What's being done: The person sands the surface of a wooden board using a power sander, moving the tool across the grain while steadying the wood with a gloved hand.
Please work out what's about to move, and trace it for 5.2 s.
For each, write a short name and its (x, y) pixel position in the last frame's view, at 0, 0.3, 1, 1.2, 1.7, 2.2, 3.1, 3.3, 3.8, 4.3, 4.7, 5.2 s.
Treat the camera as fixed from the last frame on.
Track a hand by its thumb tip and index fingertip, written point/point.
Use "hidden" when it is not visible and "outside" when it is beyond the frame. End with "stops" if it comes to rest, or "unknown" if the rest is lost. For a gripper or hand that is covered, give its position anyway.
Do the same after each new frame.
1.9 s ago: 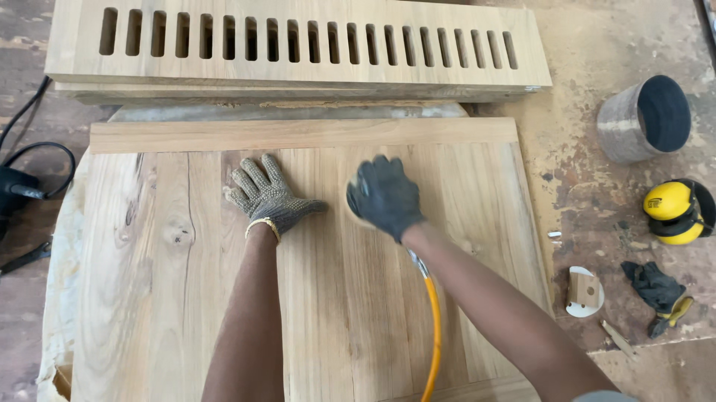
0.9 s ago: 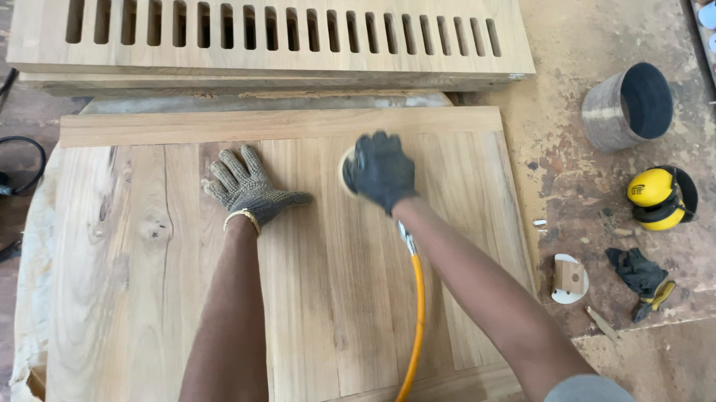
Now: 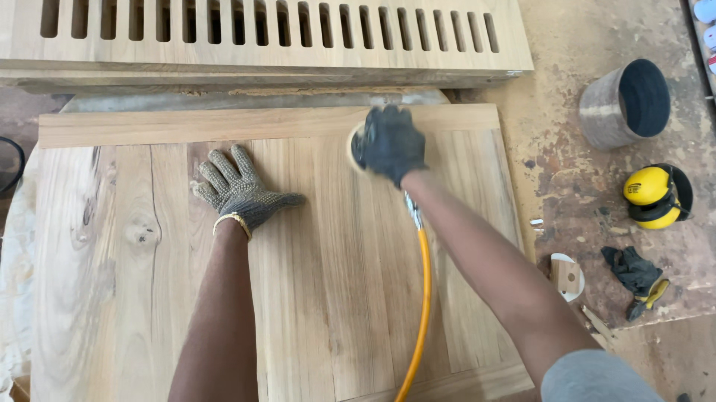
pneumatic orbital sander with orange hose: (377, 148) (406, 166) (427, 128) (426, 142) (398, 225) (375, 227) (352, 241) (355, 215) (346, 229) (346, 234) (348, 250) (347, 267)
left hand: (309, 200)/(233, 147) (311, 199)/(234, 147) (312, 197)/(235, 147) (312, 198)/(236, 148) (313, 199)/(236, 150) (327, 306)/(268, 252) (330, 313)/(271, 260) (330, 316)/(270, 261) (333, 318)/(270, 263) stops
right hand: (359, 136)/(379, 133) (394, 153)/(409, 143) (412, 115)/(429, 111) (413, 129)/(431, 127) (382, 217)/(401, 217) (359, 218)/(370, 208) (334, 233)/(350, 225) (334, 208)/(346, 196) (322, 221)/(333, 203) (325, 227)/(339, 212) (330, 242)/(344, 229) (327, 256)/(341, 247)

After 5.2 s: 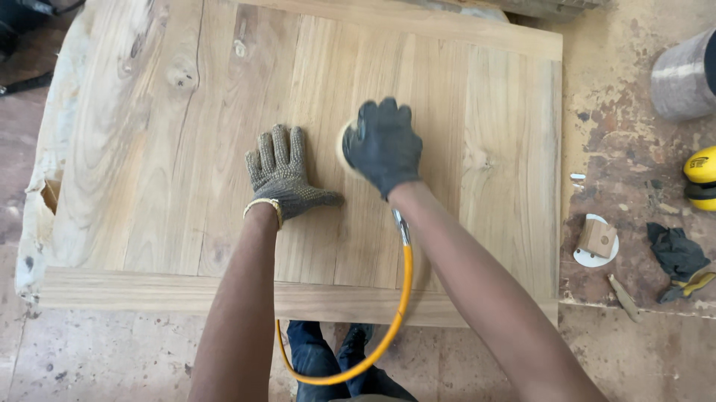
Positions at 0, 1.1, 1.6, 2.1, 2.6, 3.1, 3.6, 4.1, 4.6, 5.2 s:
pneumatic orbital sander with orange hose: (370, 148) (481, 201) (448, 161) (406, 193) (403, 109) (445, 52) (520, 77) (463, 65) (397, 179) (390, 214)
left hand: (345, 200)/(295, 130) (349, 198)/(296, 127) (347, 198)/(296, 126) (346, 197)/(297, 126) (358, 185)/(304, 119) (363, 186)/(306, 114) (366, 181)/(307, 113) (363, 183)/(306, 116) (348, 275)/(305, 196) (342, 280)/(305, 201)
right hand: (353, 130)/(368, 126) (468, 185)/(485, 187) (439, 145)/(452, 139) (387, 185)/(405, 182) (381, 91)/(397, 86) (429, 31)/(442, 17) (509, 49)/(528, 50) (447, 42)/(468, 30) (375, 162)/(393, 161) (366, 199)/(385, 195)

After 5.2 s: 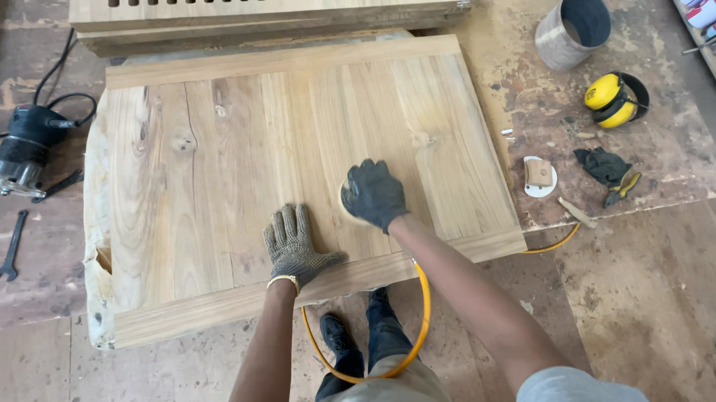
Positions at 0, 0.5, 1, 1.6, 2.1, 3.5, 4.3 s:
pneumatic orbital sander with orange hose: (367, 197) (344, 196) (349, 200) (356, 216) (346, 216) (378, 175) (406, 182)
left hand: (346, 259)/(300, 208) (343, 266)/(301, 209) (342, 265)/(301, 209) (343, 264)/(299, 209) (327, 270)/(294, 211) (341, 264)/(298, 210) (343, 261)/(299, 209)
right hand: (345, 191)/(359, 184) (322, 193)/(334, 184) (329, 190)/(345, 187) (337, 207)/(354, 206) (326, 204)/(344, 203) (362, 165)/(379, 157) (387, 168)/(406, 164)

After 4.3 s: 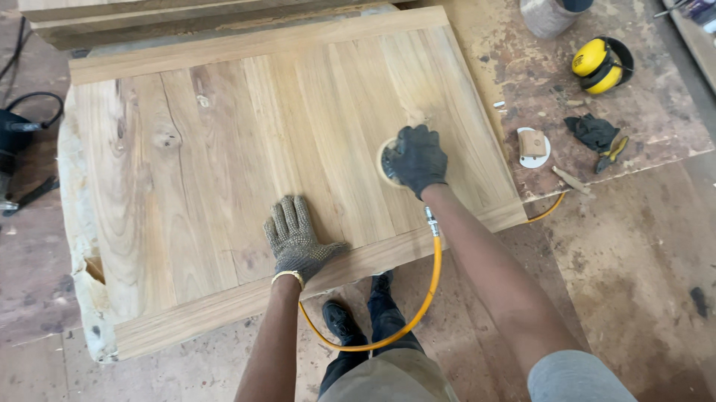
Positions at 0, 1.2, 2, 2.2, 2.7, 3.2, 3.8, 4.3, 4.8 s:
pneumatic orbital sander with orange hose: (405, 162) (356, 192) (348, 177) (368, 189) (413, 179) (431, 169) (438, 189) (418, 97) (389, 56)
left hand: (349, 248)/(297, 199) (342, 253)/(297, 201) (335, 256)/(293, 201) (338, 254)/(295, 200) (354, 241)/(297, 196) (359, 240)/(303, 194) (375, 227)/(314, 186) (408, 201)/(343, 162) (401, 185)/(333, 158)
right hand: (385, 149)/(404, 143) (336, 183)/(352, 180) (329, 169)/(343, 163) (348, 183)/(366, 180) (396, 174)/(412, 167) (418, 160)/(431, 155) (422, 182)/(435, 178) (403, 92)/(416, 83) (379, 43)/(380, 35)

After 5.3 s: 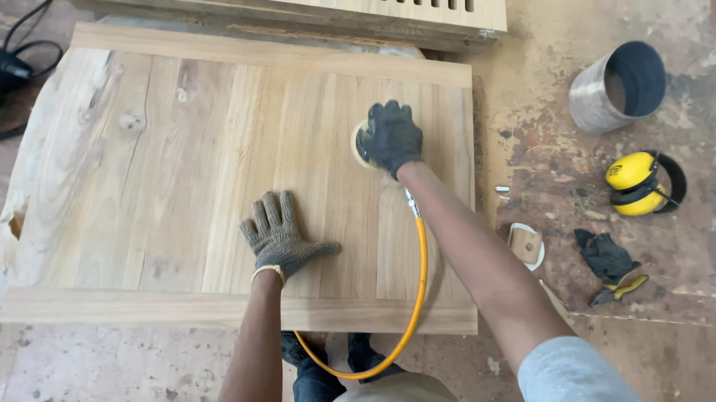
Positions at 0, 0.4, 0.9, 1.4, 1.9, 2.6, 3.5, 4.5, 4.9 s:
pneumatic orbital sander with orange hose: (380, 143) (384, 222) (382, 200) (378, 169) (385, 160) (382, 184) (437, 173) (341, 85) (292, 87)
left hand: (342, 245)/(285, 193) (327, 270)/(279, 227) (327, 269)/(278, 225) stops
right hand: (362, 133)/(375, 123) (364, 223)/(380, 216) (361, 192)/(377, 188) (362, 158)/(377, 155) (365, 147)/(386, 142) (362, 174)/(384, 172) (421, 156)/(442, 156) (331, 69)/(336, 58) (286, 76)/(283, 64)

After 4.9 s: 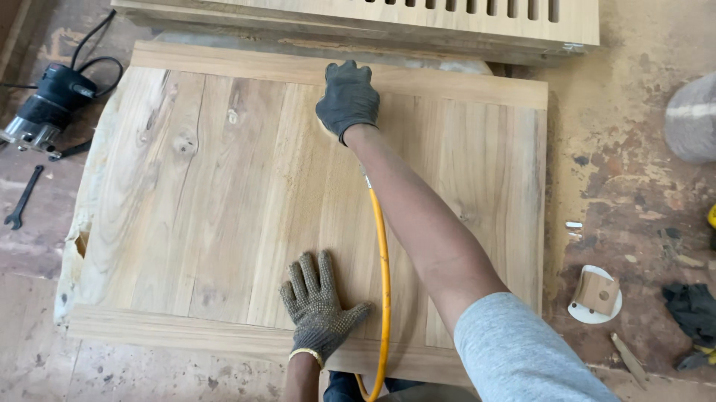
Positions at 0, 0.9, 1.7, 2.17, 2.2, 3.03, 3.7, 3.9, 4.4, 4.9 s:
pneumatic orbital sander with orange hose: (343, 109) (523, 118) (429, 133) (499, 218) (496, 231) (469, 361) (383, 352) (452, 361) (523, 361) (503, 346)
left hand: (371, 308)/(321, 255) (371, 306)/(320, 252) (372, 306)/(319, 251) (371, 308)/(319, 254) (371, 310)/(319, 255) (269, 353)/(249, 292) (277, 353)/(250, 290) (281, 357)/(251, 292) stops
right hand: (337, 99)/(335, 86) (519, 96)/(544, 90) (421, 116)/(428, 105) (481, 199)/(506, 192) (478, 211)/(504, 208) (457, 328)/(490, 335) (369, 330)/(388, 326) (437, 336)/(463, 339) (527, 339)/(542, 339) (508, 327)/(518, 323)

